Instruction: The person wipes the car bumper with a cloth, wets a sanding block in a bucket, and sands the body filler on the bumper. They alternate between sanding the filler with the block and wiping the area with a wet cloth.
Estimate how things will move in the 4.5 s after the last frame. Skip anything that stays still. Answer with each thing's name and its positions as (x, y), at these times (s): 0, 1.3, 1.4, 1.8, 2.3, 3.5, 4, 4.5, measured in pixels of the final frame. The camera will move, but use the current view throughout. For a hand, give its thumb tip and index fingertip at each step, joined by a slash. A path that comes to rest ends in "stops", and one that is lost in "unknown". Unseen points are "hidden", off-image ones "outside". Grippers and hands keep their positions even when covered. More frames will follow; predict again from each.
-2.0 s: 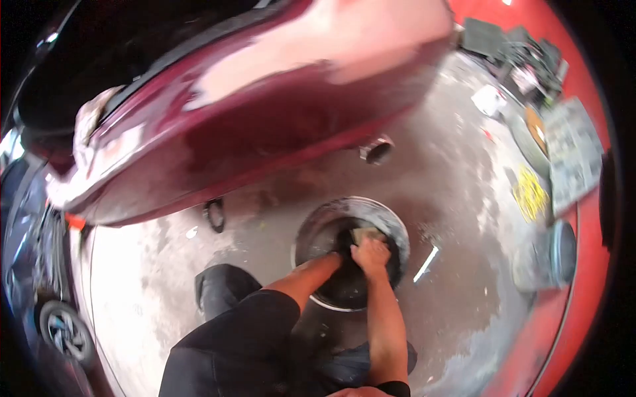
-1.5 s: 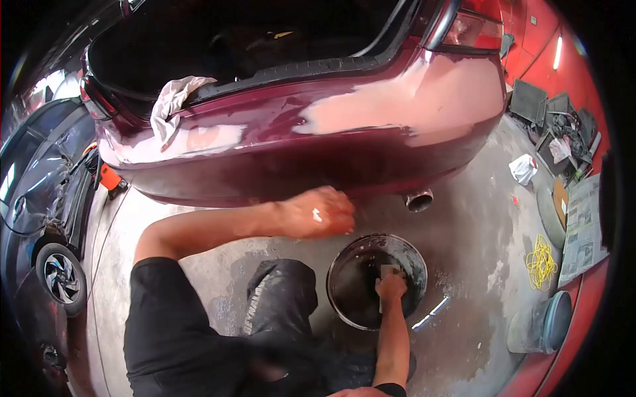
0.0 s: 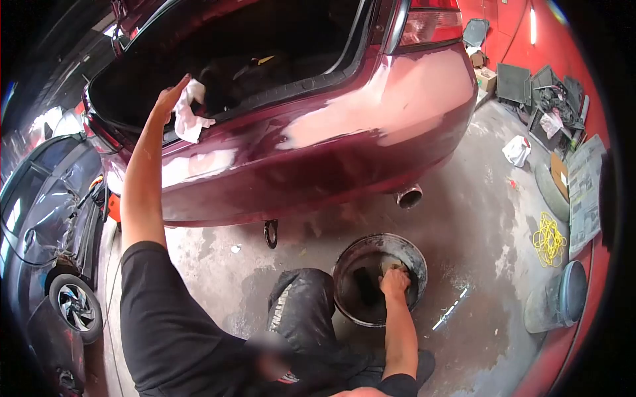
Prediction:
tan sanding block with sandpaper: (393, 269) (390, 270) (391, 269) (384, 293) (386, 291) (468, 80) (446, 77) (435, 73)
small clear plastic water cup: hidden (363, 299) (361, 296) (376, 269) (403, 213) hidden outside outside
left hand: (188, 79)/(178, 90) (374, 312)/(372, 311) (372, 302)/(363, 300) (348, 309)/(352, 304) (408, 229)/(403, 220) outside outside outside
right hand: (381, 276)/(394, 265) (381, 276)/(391, 267) (383, 275)/(391, 271) (376, 299)/(379, 296) (405, 276)/(395, 279) (453, 75)/(472, 71) (440, 72)/(459, 66) (421, 65)/(442, 66)

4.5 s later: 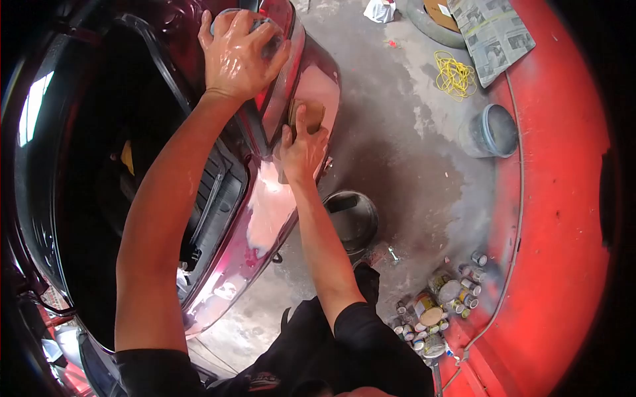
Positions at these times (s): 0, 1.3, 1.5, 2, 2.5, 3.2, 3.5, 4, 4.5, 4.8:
tan sanding block with sandpaper: (303, 132) (321, 96) (320, 105) (311, 146) (309, 157) (321, 106) (320, 108) (326, 89) (331, 109) (328, 117)
small clear plastic water cup: (248, 35) (251, 37) (256, 39) (258, 41) (258, 43) (263, 44) (263, 44) (259, 43) (263, 47) (264, 47)
right hand: (287, 134)/(303, 110) (303, 102)/(318, 77) (303, 105)/(318, 81) (300, 142)/(312, 117) (295, 162)/(303, 138) (308, 104)/(323, 80) (305, 104)/(323, 83) (309, 94)/(324, 71) (318, 112)/(331, 87) (320, 122)/(330, 95)

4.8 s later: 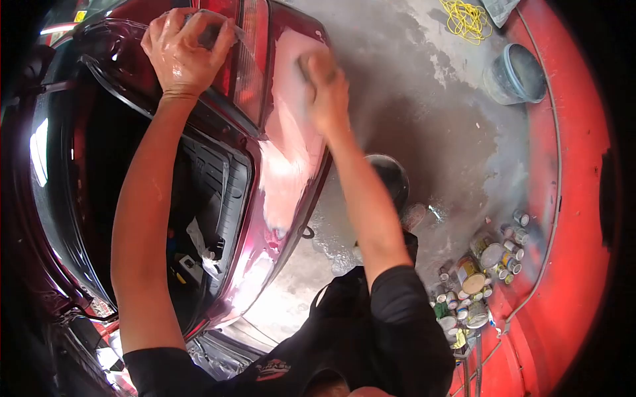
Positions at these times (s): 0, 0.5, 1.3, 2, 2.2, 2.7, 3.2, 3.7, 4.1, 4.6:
tan sanding block with sandpaper: (318, 79) (332, 76) (321, 138) (327, 156) (326, 155) (323, 136) (332, 104) (318, 64) (309, 93) (306, 68)
small clear plastic water cup: (204, 32) (204, 32) (205, 35) (207, 34) (208, 34) (210, 33) (207, 33) (207, 29) (200, 32) (193, 25)
left hand: (231, 26)/(220, 23) (228, 24)/(219, 21) (225, 27)/(215, 21) (231, 20)/(213, 23) (227, 18)/(209, 20) (223, 24)/(213, 19) (228, 23)/(218, 20) (230, 22)/(221, 7) (222, 23)/(214, 8) (225, 23)/(212, 3)
right hand: (311, 87)/(313, 56) (321, 82)/(326, 54) (312, 149)/(309, 125) (309, 169)/(320, 144) (313, 161)/(318, 140) (316, 150)/(315, 127) (322, 117)/(325, 89) (309, 76)/(310, 44) (297, 104)/(298, 74) (292, 75)/(300, 43)

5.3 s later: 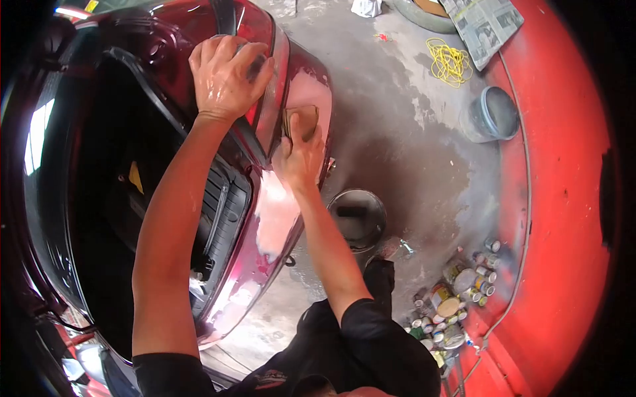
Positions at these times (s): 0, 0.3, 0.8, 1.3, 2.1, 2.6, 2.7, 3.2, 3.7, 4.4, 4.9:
tan sanding block with sandpaper: (301, 134) (311, 103) (302, 130) (302, 152) (324, 121) (308, 135) (307, 167) (313, 186) (317, 194) (336, 114) (334, 116)
right hand: (287, 131)/(295, 106) (297, 103)/(306, 80) (284, 137)/(296, 110) (289, 159)/(293, 137) (313, 125)/(319, 101) (302, 142)/(299, 122) (297, 171)/(297, 152) (304, 197)/(306, 178) (310, 200)/(313, 181) (328, 118)/(336, 94) (327, 116)/(333, 94)

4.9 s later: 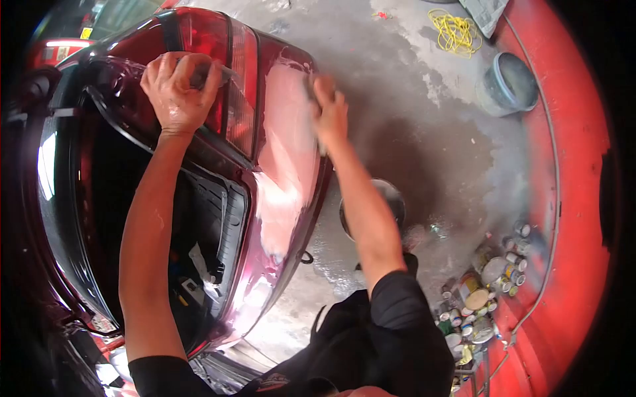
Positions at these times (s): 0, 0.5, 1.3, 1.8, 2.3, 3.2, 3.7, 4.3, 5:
tan sanding block with sandpaper: (322, 104) (296, 104) hidden hidden hidden (325, 105) (317, 88) (288, 126) (305, 76)
small clear plastic water cup: (195, 74) (162, 52) hidden hidden hidden (194, 76) (198, 74) (192, 74) (193, 75)
left hand: (217, 64)/(208, 60) (209, 74)/(200, 73) (223, 43)/(214, 40) (241, 35)/(233, 30) unknown
right hand: (314, 105)/(316, 81) (289, 113)/(293, 86) (296, 135)/(291, 109) (318, 112)/(310, 85) unknown

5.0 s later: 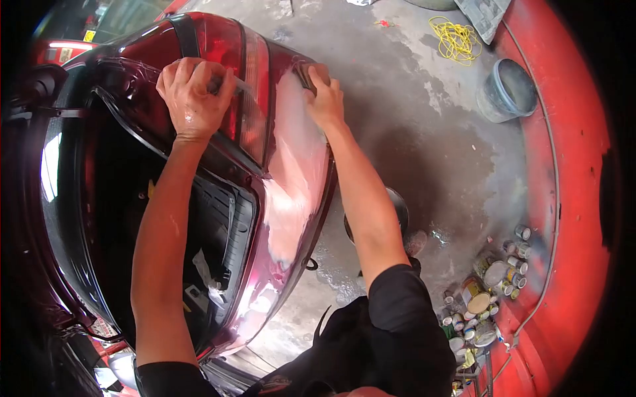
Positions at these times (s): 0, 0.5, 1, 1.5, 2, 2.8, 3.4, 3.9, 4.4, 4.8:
tan sanding block with sandpaper: (315, 85) (328, 90) (332, 99) (331, 105) (333, 117) (320, 162) (303, 130) (309, 104) (321, 117) (323, 152)
right hand: (307, 99)/(309, 73) (317, 103)/(319, 77) (323, 106)/(328, 81) (322, 123)/(324, 97) (321, 137)/(325, 109) (310, 172)/(303, 151) (302, 147)/(289, 126) (300, 121)/(292, 97) (313, 135)/(310, 111) (314, 169)/(313, 147)

